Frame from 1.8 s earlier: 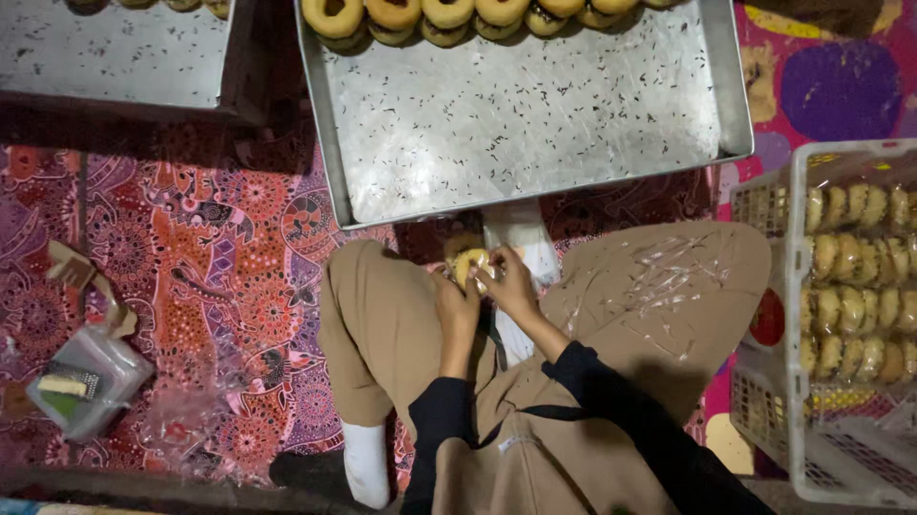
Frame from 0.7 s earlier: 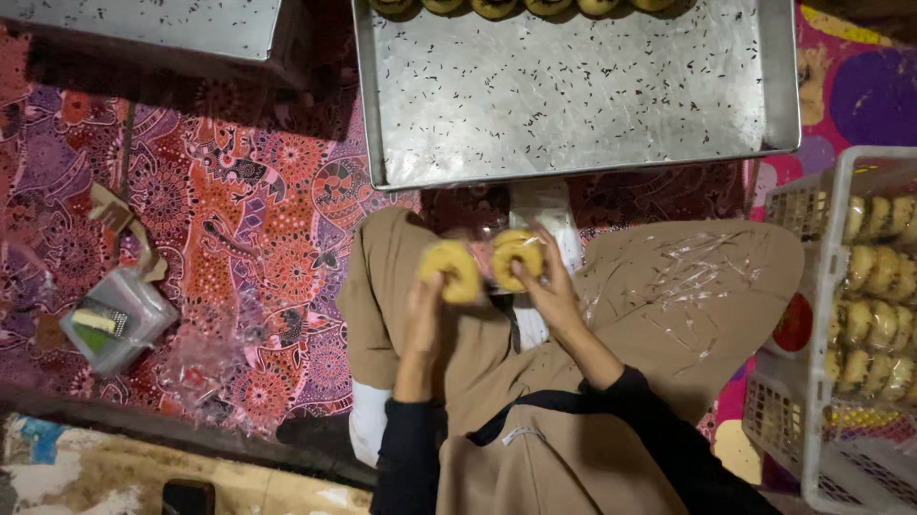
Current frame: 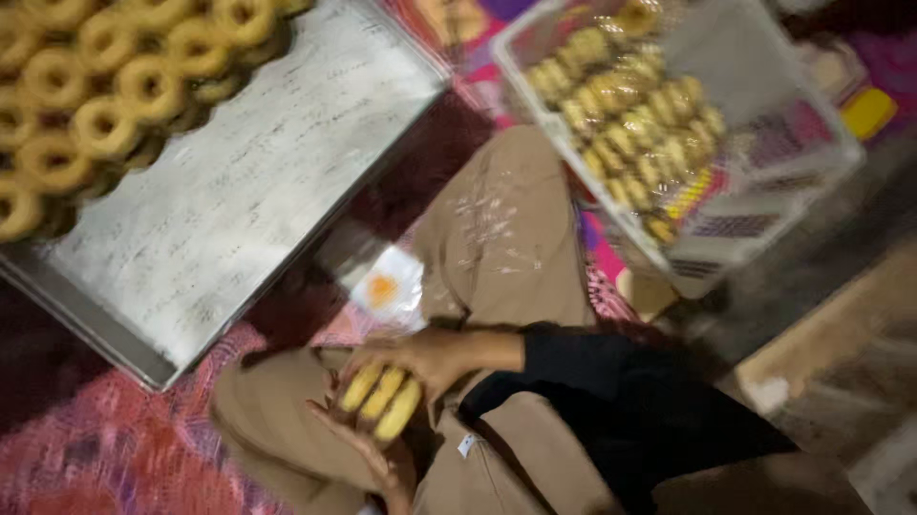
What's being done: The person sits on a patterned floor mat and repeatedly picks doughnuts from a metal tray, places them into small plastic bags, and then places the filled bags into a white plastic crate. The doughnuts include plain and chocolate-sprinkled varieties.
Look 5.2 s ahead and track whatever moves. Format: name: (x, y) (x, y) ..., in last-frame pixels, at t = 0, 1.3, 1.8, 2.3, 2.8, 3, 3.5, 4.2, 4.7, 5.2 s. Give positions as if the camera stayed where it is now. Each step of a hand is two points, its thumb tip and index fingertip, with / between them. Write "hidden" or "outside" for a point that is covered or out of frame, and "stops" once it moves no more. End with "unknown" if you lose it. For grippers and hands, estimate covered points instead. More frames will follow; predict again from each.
metal doughnut tray: (193, 150) (319, 147) (261, 128) (210, 129) (199, 141) stops
stack of bagged doughnuts: (381, 396) (704, 198) stops
clear bag with yellow logo: hidden hidden hidden hidden (398, 271) (399, 275) (415, 306) (434, 299) (393, 253) (278, 300)
left hand: (383, 352)/(350, 345) (261, 427)/(289, 416) (97, 262)/(67, 275) (208, 327)/(172, 326) (406, 277)/(384, 276) (365, 274)/(343, 289) (397, 251)/(415, 257) (396, 260)/(425, 249) (406, 264)/(391, 237) (242, 303)/(259, 297)
right hand: (431, 413)/(361, 365) (516, 172)/(512, 134) (459, 247)/(455, 195) (481, 123)/(487, 56) (375, 242)/(370, 233) (379, 252)/(377, 243) (400, 275)/(376, 230) (434, 289)/(416, 280) (441, 284)/(416, 262) (367, 150)/(367, 110)

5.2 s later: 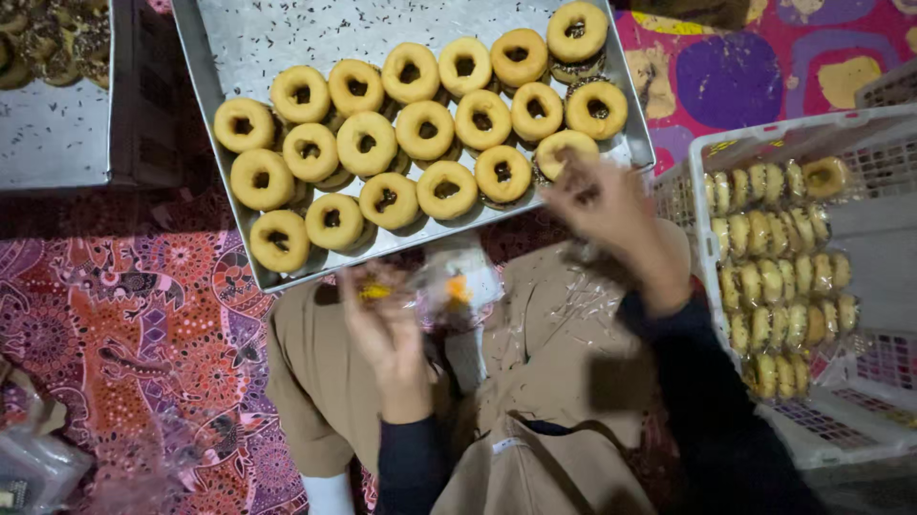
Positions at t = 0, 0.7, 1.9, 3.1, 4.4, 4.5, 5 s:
sprinkled doughnut: (566, 153) (440, 312) (407, 380) (372, 278) stops
sprinkled doughnut: (503, 173) (503, 173) (503, 173) (503, 173) (504, 165) (508, 166) (428, 306)
clear bag with yellow logo: (387, 290) (434, 302) (406, 379) (372, 278) stops
clear bag with yellow logo: hidden hidden hidden (473, 295) (347, 283) (350, 279) (426, 310)
left hand: (344, 270)/(362, 274) (393, 310)/(396, 263) (357, 327)/(363, 327) (447, 266)/(460, 268) (292, 278)/(311, 262) (302, 274)/(323, 258) (380, 306)/(381, 253)
right hand: (531, 198)/(543, 160) (468, 344)/(471, 290) (472, 335)/(456, 303) (494, 326)/(481, 314) (479, 184)/(514, 141) (492, 181)/(523, 148) (471, 339)/(471, 300)

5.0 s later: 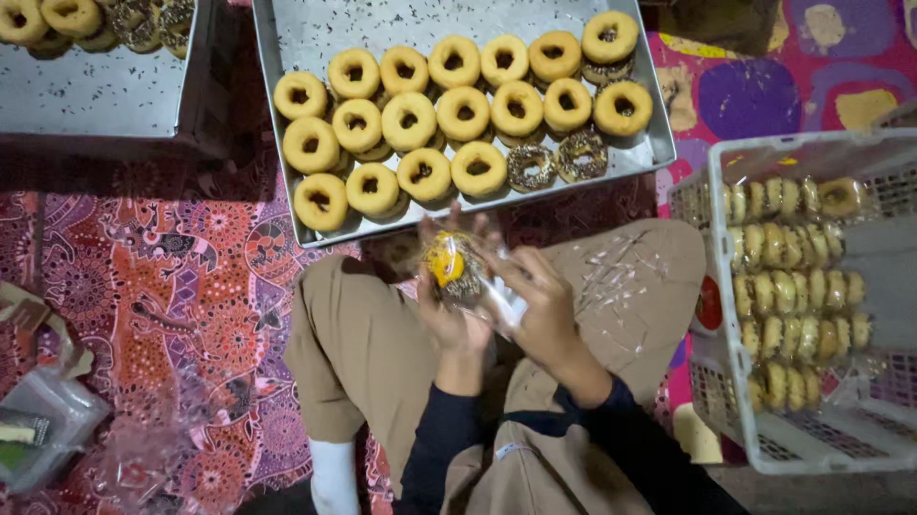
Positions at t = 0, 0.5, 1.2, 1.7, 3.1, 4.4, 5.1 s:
sprinkled doughnut: (393, 253) (393, 253) (393, 253) (393, 253) (393, 253) (393, 253) (393, 312)
sprinkled doughnut: (458, 269) (523, 391) (443, 355) (411, 307) hidden hidden hidden
sprinkled doughnut: (479, 169) (479, 169) (479, 169) (479, 169) (464, 302) (419, 384) (418, 274)
clear bag with yellow logo: (458, 269) (528, 384) (444, 352) (411, 305) hidden hidden hidden
clear bag with yellow logo: hidden hidden hidden (475, 274) (405, 280) (420, 386) (418, 276)
left hand: (419, 258)/(420, 214) (498, 338)/(495, 320) (411, 290)/(415, 282) (383, 302)/(381, 316) (380, 276)/(384, 257) (375, 333)/(378, 331) (425, 238)/(403, 235)
right hand: (497, 301)/(500, 263) (538, 324)/(536, 300) (546, 303)/(554, 292) (467, 285)/(472, 291) (471, 317)/(480, 266) (523, 332)/(522, 313) (418, 267)/(425, 266)

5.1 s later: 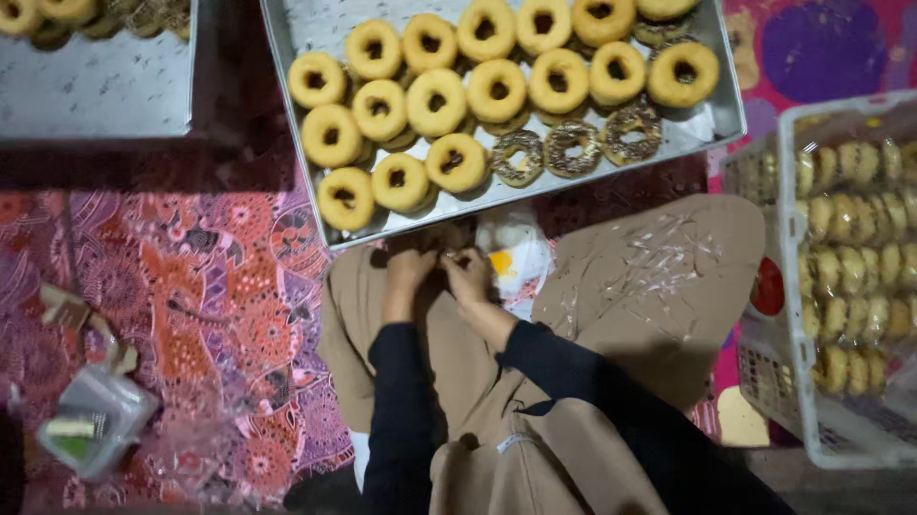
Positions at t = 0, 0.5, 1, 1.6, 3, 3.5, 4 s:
sprinkled doughnut: (421, 311) (420, 373) (643, 383) hidden hidden hidden hidden
sprinkled doughnut: hidden (414, 356) (636, 356) hidden hidden hidden hidden
sprinkled doughnut: (437, 266) (407, 338) (634, 333) hidden hidden hidden hidden
sprinkled doughnut: (456, 163) (456, 163) (456, 163) (456, 163) (456, 163) (436, 170) (483, 347)
clear bag with yellow logo: hidden hidden hidden hidden (432, 303) (368, 299) (410, 296)
left hand: (442, 228)/(419, 226) (424, 382)/(366, 323) (572, 432)/(569, 342) (515, 352)/(526, 332) (384, 282)/(403, 266) (328, 305)/(337, 281) (378, 299)/(383, 270)
right hand: (436, 255)/(444, 253) (425, 388)/(416, 323) (630, 390)/(651, 319) (905, 365)/outside (460, 363)/(429, 317) (424, 189)/(448, 143) (499, 359)/(506, 293)

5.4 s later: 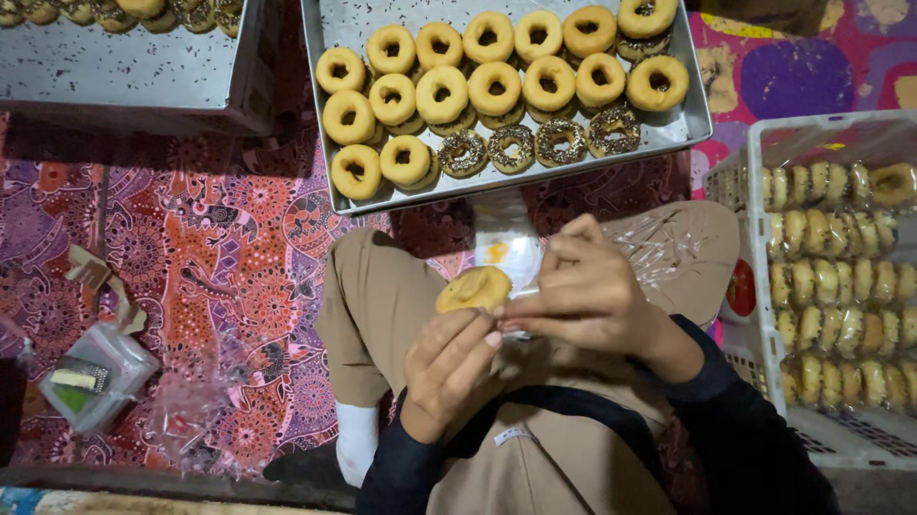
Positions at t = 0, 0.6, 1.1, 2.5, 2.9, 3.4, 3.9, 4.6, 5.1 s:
sprinkled doughnut: (474, 293) (455, 307) (442, 260) hidden (448, 224) stops
sprinkled doughnut: (405, 160) (405, 160) (405, 160) (439, 269) (439, 265) (502, 286) (474, 284) (453, 316) (434, 296)
clear bag with yellow logo: (480, 300) (455, 304) (443, 264) hidden (447, 215) stops
clear bag with yellow logo: hidden hidden (507, 259) (378, 271) (433, 271) (504, 292) (486, 295) (454, 320) (436, 297)
left hand: (498, 327)/(491, 328) (415, 252)/(419, 254) (419, 260)/(412, 274) (333, 258)/(340, 235) (435, 265)/(419, 235) (520, 339)/(500, 317) (480, 326)/(475, 304) (405, 278)/(404, 264) (419, 307)/(416, 313)
right hand: (515, 327)/(508, 300) (518, 270)/(503, 243) (495, 258)/(504, 255) (448, 291)/(452, 232) (463, 283)/(460, 252) (548, 336)/(530, 314) (604, 215)/(617, 205) (555, 296)/(555, 278) (484, 295)/(483, 300)

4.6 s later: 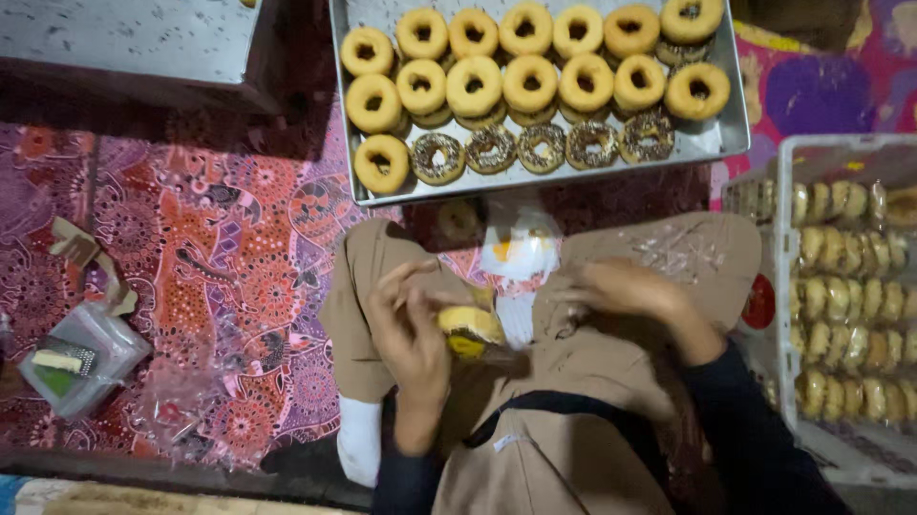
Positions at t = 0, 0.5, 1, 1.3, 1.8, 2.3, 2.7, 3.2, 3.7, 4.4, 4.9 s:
sprinkled doughnut: (468, 329) (433, 296) (463, 230) hidden hidden hidden hidden hidden hidden hidden hidden
sprinkled doughnut: (381, 163) (381, 163) (381, 163) (381, 163) (381, 163) (367, 169) (393, 174) (418, 263) (569, 394) (458, 322) (437, 263)
clear bag with yellow logo: (467, 332) (436, 297) (463, 230) hidden hidden hidden hidden hidden hidden hidden hidden
clear bag with yellow logo: hidden hidden (530, 241) (546, 255) (503, 218) (310, 284) (330, 272) (419, 264) (569, 387) (458, 318) (437, 266)
left hand: (416, 286)/(415, 270) (417, 307)/(414, 313) (479, 233)/(464, 232) (553, 237)/(557, 239) (551, 258)/(553, 234) (268, 289)/(278, 278) (297, 275)/(319, 258) (399, 258)/(370, 217) (528, 339)/(512, 333) (424, 259)/(428, 266) (417, 271)/(406, 284)
right hand: (560, 301)/(559, 282) (482, 294)/(481, 298) (548, 225)/(546, 194) (567, 260)/(569, 247) (516, 268)/(499, 234) (394, 180)/(355, 167) (401, 207)/(387, 148) (473, 292)/(461, 254) (582, 310)/(577, 277) (513, 294)/(498, 255) (496, 248)/(500, 258)

